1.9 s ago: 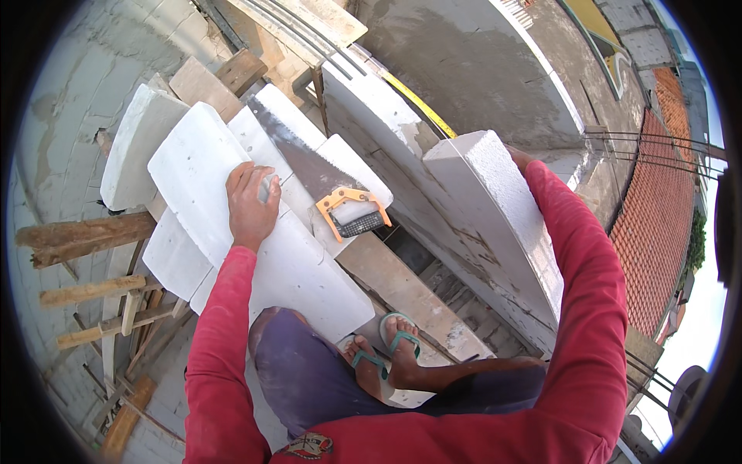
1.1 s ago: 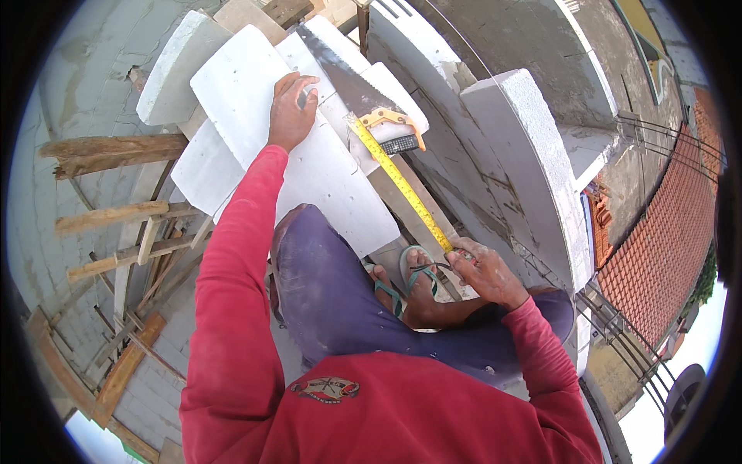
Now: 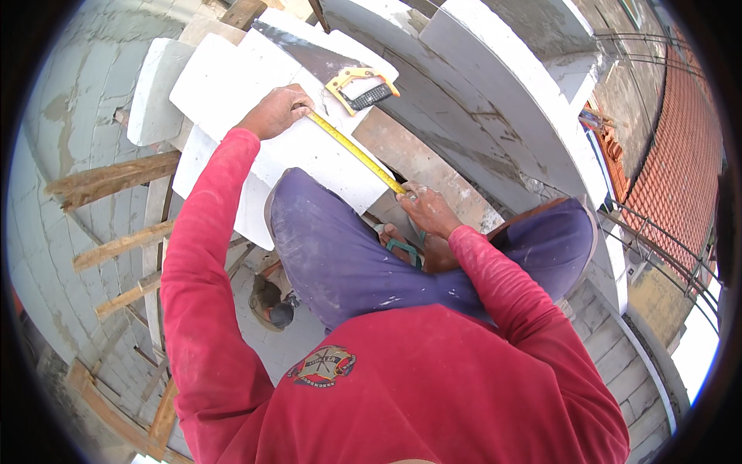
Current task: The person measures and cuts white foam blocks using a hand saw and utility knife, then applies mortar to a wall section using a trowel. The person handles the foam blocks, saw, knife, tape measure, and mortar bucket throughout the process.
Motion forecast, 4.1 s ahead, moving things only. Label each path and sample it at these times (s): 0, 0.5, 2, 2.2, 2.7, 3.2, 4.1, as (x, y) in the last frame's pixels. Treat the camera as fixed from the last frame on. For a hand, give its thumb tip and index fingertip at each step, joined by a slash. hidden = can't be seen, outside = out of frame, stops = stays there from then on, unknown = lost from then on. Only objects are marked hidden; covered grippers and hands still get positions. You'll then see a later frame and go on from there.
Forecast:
yellow tape measure: (362, 157) (366, 159) (367, 162) (359, 172) (363, 156) (359, 170) (523, 130)
left hand: (306, 110)/(308, 109) (302, 99)/(306, 95) (319, 118)/(319, 119) (307, 131)/(307, 132) (320, 110)/(321, 113) (316, 126)/(317, 127) (257, 156)/(224, 154)
right hand: (400, 196)/(406, 187) (398, 195)/(404, 185) (400, 197)/(405, 188) (394, 206)/(397, 200) (398, 193)/(401, 186) (395, 208)/(400, 198) (507, 141)/(506, 120)

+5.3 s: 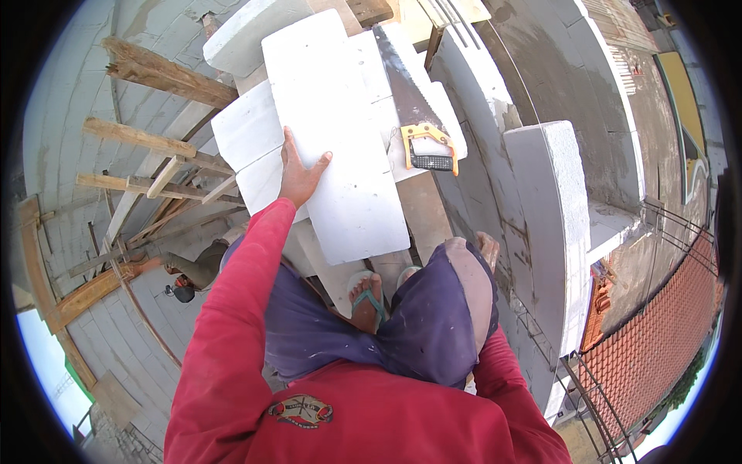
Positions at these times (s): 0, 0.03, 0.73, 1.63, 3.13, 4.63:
hand saw with orange handle: (414, 110) (414, 110) (411, 61) (350, 50) (343, 15) (345, 44)
left hand: (329, 155)/(283, 129) (329, 155)/(282, 129) (335, 129)/(303, 102) (346, 124)/(323, 96) (348, 127)/(326, 99) unknown
right hand: (452, 241)/(465, 221) (450, 229)/(460, 208) (407, 100)/(423, 70) (343, 84)/(358, 56) (317, 53)/(337, 25) (333, 68)/(343, 46)

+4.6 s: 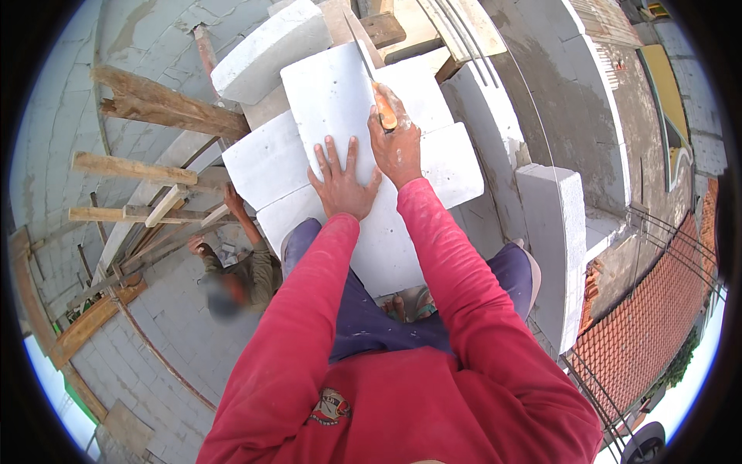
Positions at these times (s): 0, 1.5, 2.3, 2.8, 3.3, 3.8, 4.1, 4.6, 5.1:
hand saw with orange handle: (373, 81) (374, 78) (383, 123) (386, 128) (379, 101) (386, 125) (386, 126) (388, 97) (385, 130)
right hand: (371, 116)/(379, 91) (377, 120)/(382, 97) (387, 158)/(396, 133) (386, 162)/(395, 136) (379, 144)/(390, 121) (387, 164)/(397, 142) (388, 161)/(398, 137) (390, 134)/(396, 112) (390, 173)/(396, 148)

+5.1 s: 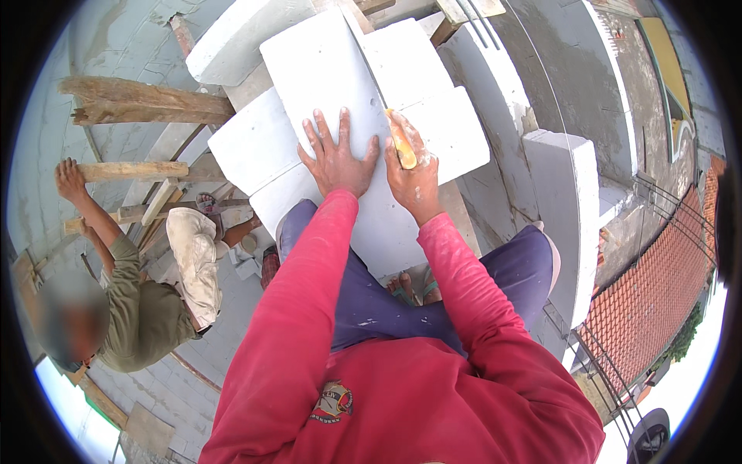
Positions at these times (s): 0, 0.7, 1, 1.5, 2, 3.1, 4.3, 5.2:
hand saw with orange handle: (380, 99) (374, 74) (378, 84) (391, 128) (378, 81) (396, 118) (413, 162) (565, 331)
long white foam block: (350, 145) (350, 141) (350, 144) (349, 150) (353, 142) (354, 151) (340, 135) outside
right hand: (388, 145)/(393, 118) (384, 133)/(388, 107) (388, 140)/(392, 114) (398, 160)/(402, 137) (382, 136)/(389, 119) (396, 169)/(400, 143) (426, 233)/(433, 209) (564, 402)/(568, 362)

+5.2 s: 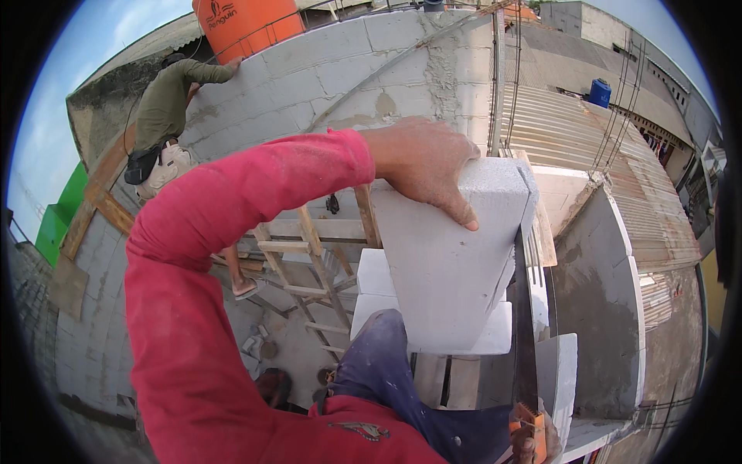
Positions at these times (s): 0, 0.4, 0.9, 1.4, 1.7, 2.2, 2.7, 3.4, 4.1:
hand saw with orange handle: (525, 360) (498, 345) (472, 331) (461, 289) (480, 357) (474, 215) (472, 221) (461, 182) (464, 168)
long white foam block: (450, 249) (432, 214) (423, 212) (419, 206) (414, 198) (422, 202) (423, 199) (414, 192) (415, 191)
left hand: (466, 228)/(458, 170) (441, 208)/(444, 149) (426, 200)/(424, 146) (432, 173)/(421, 130) (428, 147)/(411, 115) (429, 163)/(418, 127) (435, 171)/(421, 122) (436, 171)/(421, 123) (441, 167)/(424, 121)
right hand: (526, 437)/(530, 416) (503, 413)/(522, 380) (454, 390)/(474, 369) (445, 348)/(464, 330) (473, 406)/(493, 386) (466, 266)/(487, 240) (465, 275)/(482, 250) (450, 236)/(465, 209) (455, 226)/(470, 203)

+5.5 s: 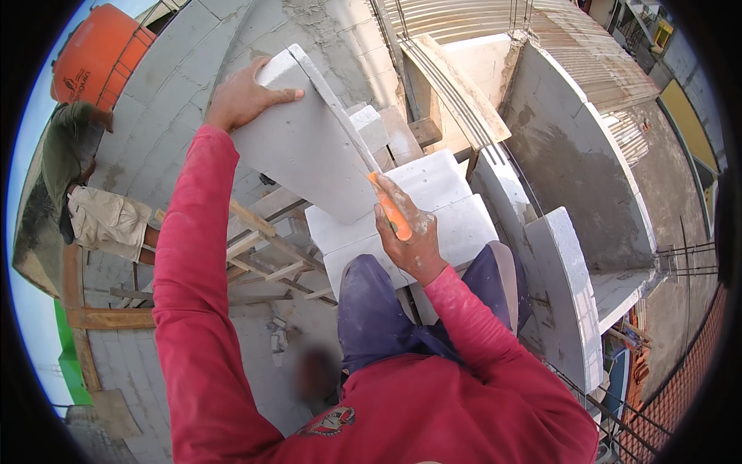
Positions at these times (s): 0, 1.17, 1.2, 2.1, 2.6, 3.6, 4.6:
hand saw with orange handle: (365, 165) (350, 142) (361, 158) (347, 134) (353, 148) (348, 132) (370, 173)
left hand: (297, 99)/(265, 68) (301, 95)/(274, 69) (299, 92)/(271, 66) (297, 92)/(271, 64) (294, 93)/(271, 63) (299, 86)/(275, 59) (319, 58)/(298, 37)
right hand: (368, 198)/(368, 164) (362, 185)/(361, 156) (367, 192)/(366, 163) (366, 186)/(362, 157) (369, 196)/(367, 169) (360, 176)/(363, 148) (367, 198)/(371, 166)

